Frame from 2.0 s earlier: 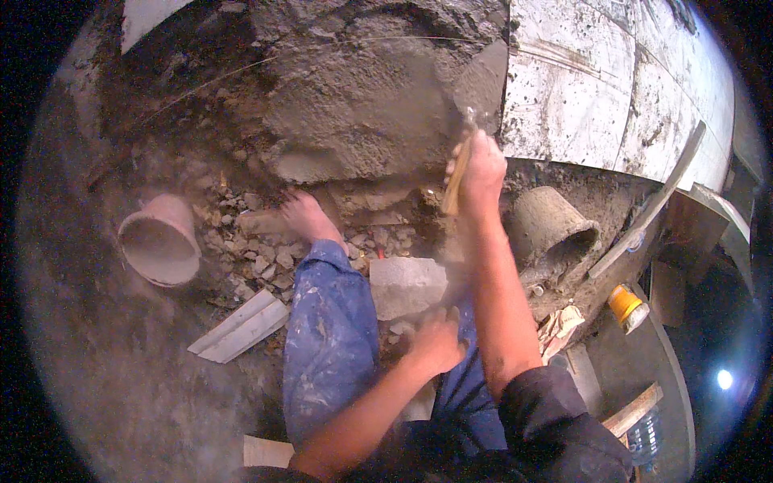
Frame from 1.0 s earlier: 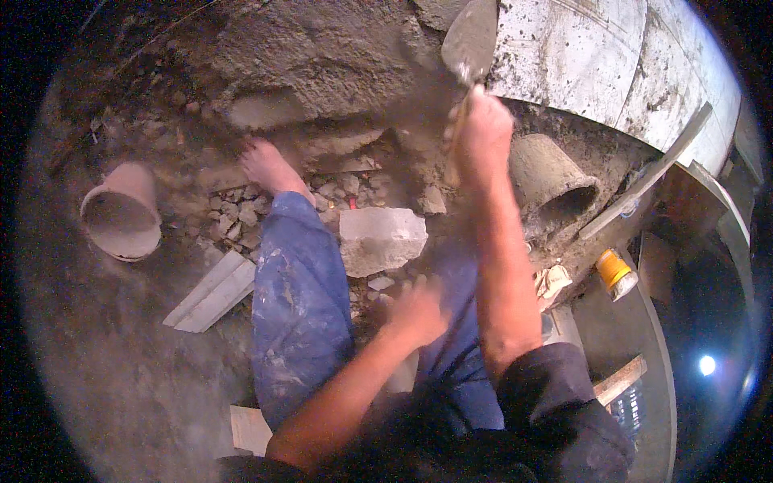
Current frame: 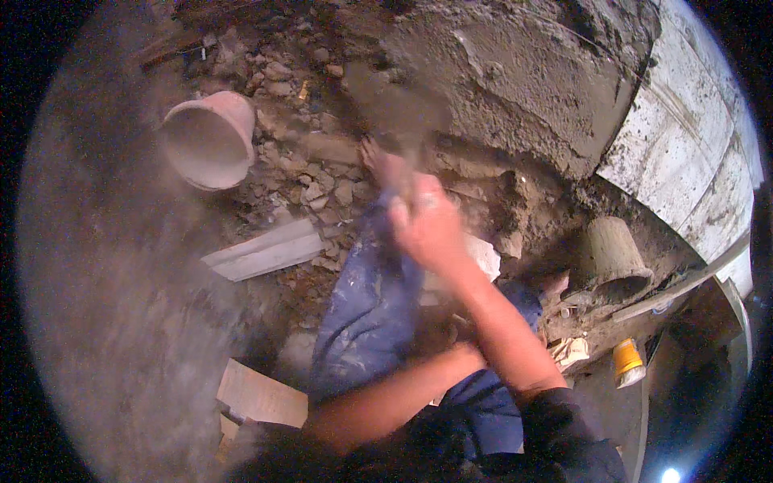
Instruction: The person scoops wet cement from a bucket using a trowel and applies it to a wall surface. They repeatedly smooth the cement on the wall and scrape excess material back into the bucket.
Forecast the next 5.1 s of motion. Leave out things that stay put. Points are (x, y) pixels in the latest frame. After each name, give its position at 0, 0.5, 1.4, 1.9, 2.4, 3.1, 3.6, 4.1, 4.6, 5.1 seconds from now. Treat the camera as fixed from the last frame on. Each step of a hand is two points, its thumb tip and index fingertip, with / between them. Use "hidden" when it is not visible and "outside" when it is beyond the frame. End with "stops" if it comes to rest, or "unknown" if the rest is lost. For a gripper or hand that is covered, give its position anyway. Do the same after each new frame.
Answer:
wooden-handled trowel: (408, 135) (416, 118) (513, 177) (486, 127) (543, 202) (520, 233) (611, 279) (561, 302) (543, 320) (538, 313)
grey cement-coated bucket: (611, 260) (611, 260) (611, 260) (611, 260) (611, 260) (611, 260) (611, 260) (603, 273) (598, 273) (569, 281)
left hand: (514, 330)/(514, 330) (535, 342)/(531, 320) (527, 352)/(531, 325) (517, 344)/(518, 323) (482, 354)/(482, 330) (456, 346)/(455, 337) (625, 285)/(642, 226) (608, 290)/(628, 279) (601, 311)/(620, 300) (539, 336)/(562, 290)
right hand: (397, 197)/(414, 170) (401, 179)/(423, 166) (522, 230)/(534, 225) (471, 164)/(480, 164) (526, 233)/(532, 228) (509, 285)/(498, 285) (585, 307)/(590, 303) (555, 322)/(565, 312) (548, 318)/(550, 310) (539, 346)/(543, 326)

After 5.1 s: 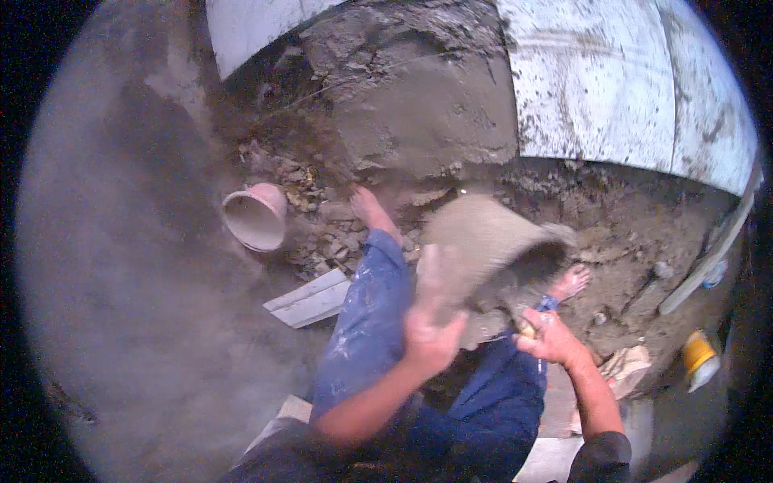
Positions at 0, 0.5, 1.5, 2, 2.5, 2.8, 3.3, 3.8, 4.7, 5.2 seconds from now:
wooden-handled trowel: (512, 308) (466, 31) (423, 70) (470, 45) (451, 15) (356, 45) (359, 113) (379, 208) (433, 91) (467, 98)
grey cement-coated bucket: (493, 260) (316, 211) (334, 206) (335, 204) (345, 203) (344, 205) (333, 207) (329, 213) (354, 213) (358, 212)
left hand: (461, 312)/(448, 260) (294, 255)/(276, 247) (305, 245)/(293, 242) (306, 244)/(294, 241) (315, 244)/(300, 240) (315, 244)/(302, 242) (312, 245)/(299, 240) (318, 246)/(301, 219) (322, 253)/(310, 246) (326, 253)/(311, 242)
right hand: (517, 342)/(525, 322) (515, 85)/(517, 70) (436, 90)/(427, 103) (467, 71)/(489, 77) (457, 26)/(446, 39) (366, 54)/(364, 68) (375, 154)/(379, 137) (397, 241)/(399, 229) (452, 142)/(460, 129) (482, 132)/(498, 136)

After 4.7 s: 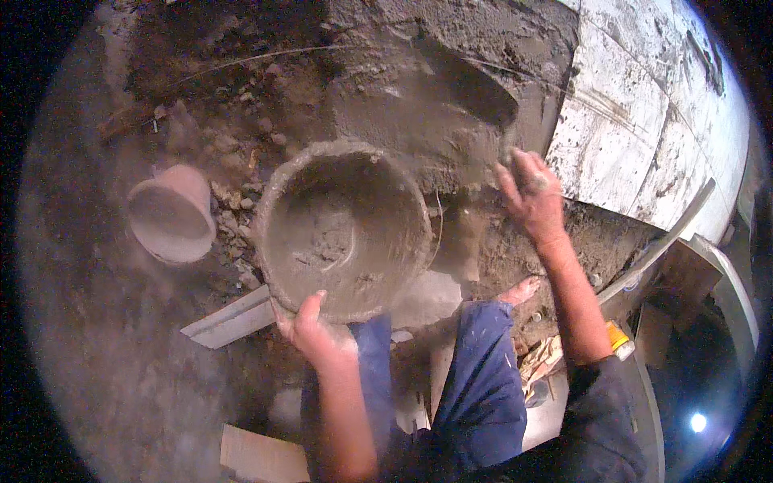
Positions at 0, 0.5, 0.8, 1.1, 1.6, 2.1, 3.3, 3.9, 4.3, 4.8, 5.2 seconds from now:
wooden-handled trowel: (493, 106) (507, 120) (514, 124) (430, 83) (513, 96) (514, 165) (394, 265) (594, 86) (597, 68) (560, 100) (516, 48)
grey cement-coated bucket: (344, 229) (351, 229) (352, 231) (317, 233) (335, 232) (339, 233) (364, 231) (348, 227) (352, 226) (354, 223) (347, 219)
left hand: (318, 293)/(283, 277) (325, 294)/(283, 271) (324, 293)/(290, 274) (302, 300)/(265, 286) (313, 299)/(276, 285) (316, 299)/(277, 282) (348, 303)/(305, 264) (323, 301)/(280, 274) (329, 299)/(286, 277) (326, 300)/(282, 274) (325, 296)/(277, 271)
right hand: (501, 170)/(511, 158) (520, 163)/(523, 166) (517, 153)/(496, 169) (441, 119)/(435, 135) (517, 128)/(518, 134) (517, 213)/(515, 210) (450, 307)/(447, 289) (572, 137)/(579, 129) (617, 103)/(606, 106) (581, 135)/(567, 145) (536, 77)/(518, 85)

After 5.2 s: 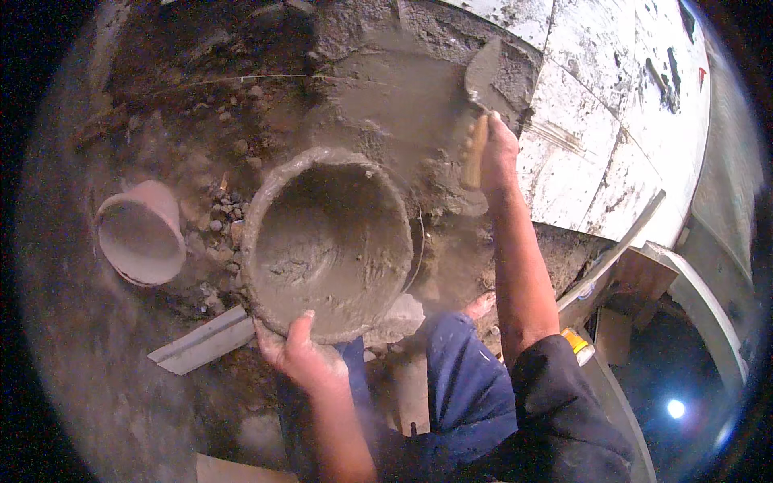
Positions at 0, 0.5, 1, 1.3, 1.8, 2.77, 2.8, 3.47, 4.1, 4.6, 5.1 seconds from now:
wooden-handled trowel: (483, 87) (422, 217) (374, 201) (417, 202) (386, 307) (350, 18) (335, 25) (367, 7) (427, 56) (505, 84) (523, 114)
grey cement-coated bucket: (327, 244) (337, 228) (339, 227) (341, 233) (345, 232) (324, 239) (322, 240) (305, 245) (282, 254) (287, 254) (270, 277)
left hand: (310, 317)/(259, 294) (301, 311)/(262, 281) (320, 309)/(262, 281) (340, 309)/(308, 264) (335, 324)/(309, 277) (275, 323)/(236, 306) (273, 324)/(235, 307) (270, 326)/(229, 303) (276, 332)/(229, 312) (278, 335)/(230, 315) (278, 354)/(245, 335)
right hand: (499, 114)/(481, 120) (465, 279)/(465, 249) (426, 263)/(412, 241) (449, 255)/(441, 226) (408, 335)/(410, 316) (338, 68)/(350, 67) (324, 66)/(337, 66) (355, 27)/(351, 48) (413, 85)/(412, 94) (485, 118)/(497, 120) (510, 145)/(501, 154)

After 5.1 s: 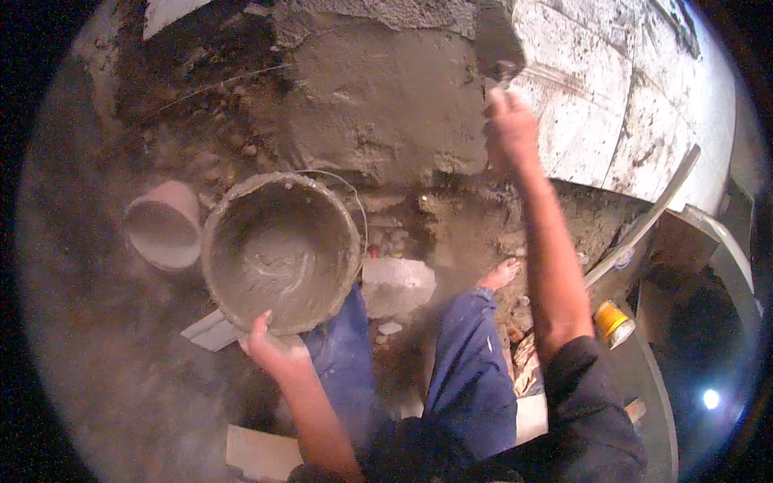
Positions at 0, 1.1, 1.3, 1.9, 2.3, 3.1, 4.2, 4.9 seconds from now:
wooden-handled trowel: (500, 58) (467, 189) (538, 259) (484, 388) (476, 395) (565, 385) hidden hidden
grey cement-coated bucket: (283, 252) (267, 322) (327, 294) (569, 260) (583, 295) stops
left hand: (269, 316)/(245, 302) (267, 401)/(227, 376) (330, 373)/(292, 339) (602, 289)/(609, 270) (604, 364)/(614, 330) (405, 458)/(384, 448) (480, 432)/(468, 427) (435, 437)/(431, 429)
right hand: (491, 93)/(487, 105) (482, 226)/(491, 220) (531, 301)/(536, 294) (470, 411)/(466, 412) (468, 416)/(464, 416) (564, 404)/(566, 397) (681, 327)/(689, 320) (645, 362)/(648, 358)

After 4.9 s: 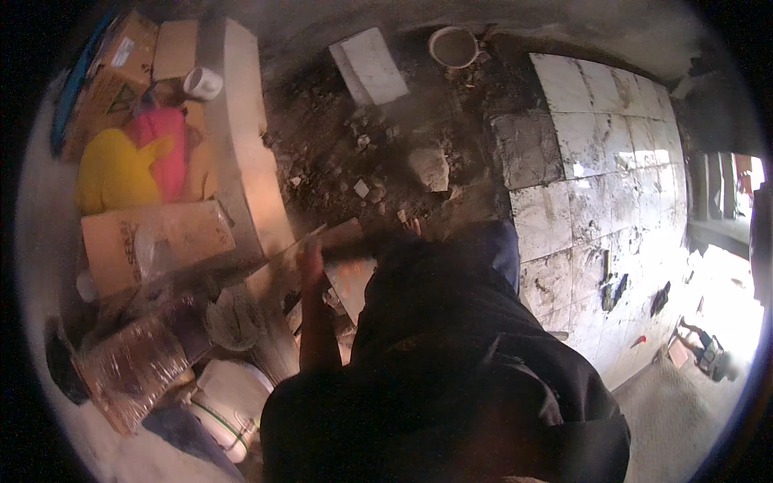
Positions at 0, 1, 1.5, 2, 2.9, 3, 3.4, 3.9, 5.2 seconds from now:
wooden-handled trowel: hidden (525, 247) (539, 196) (471, 119) (469, 52) (467, 51) (455, 60) (496, 111) (542, 137)
left hand: (318, 247)/(313, 245) (357, 208)/(350, 206) (323, 203)/(316, 189) (433, 62)/(414, 62) (454, 156)/(449, 150) (454, 156)/(449, 149) (454, 162)/(450, 157) (447, 176)/(444, 171) (443, 177)/(436, 170)
right hand: (521, 315)/(520, 320) (520, 265)/(526, 266) (530, 223)/(536, 220) (462, 134)/(470, 132) (474, 63)/(476, 65) (472, 61)/(474, 63) (459, 77)/(462, 78) (492, 124)/(495, 128) (539, 144)/(540, 150)

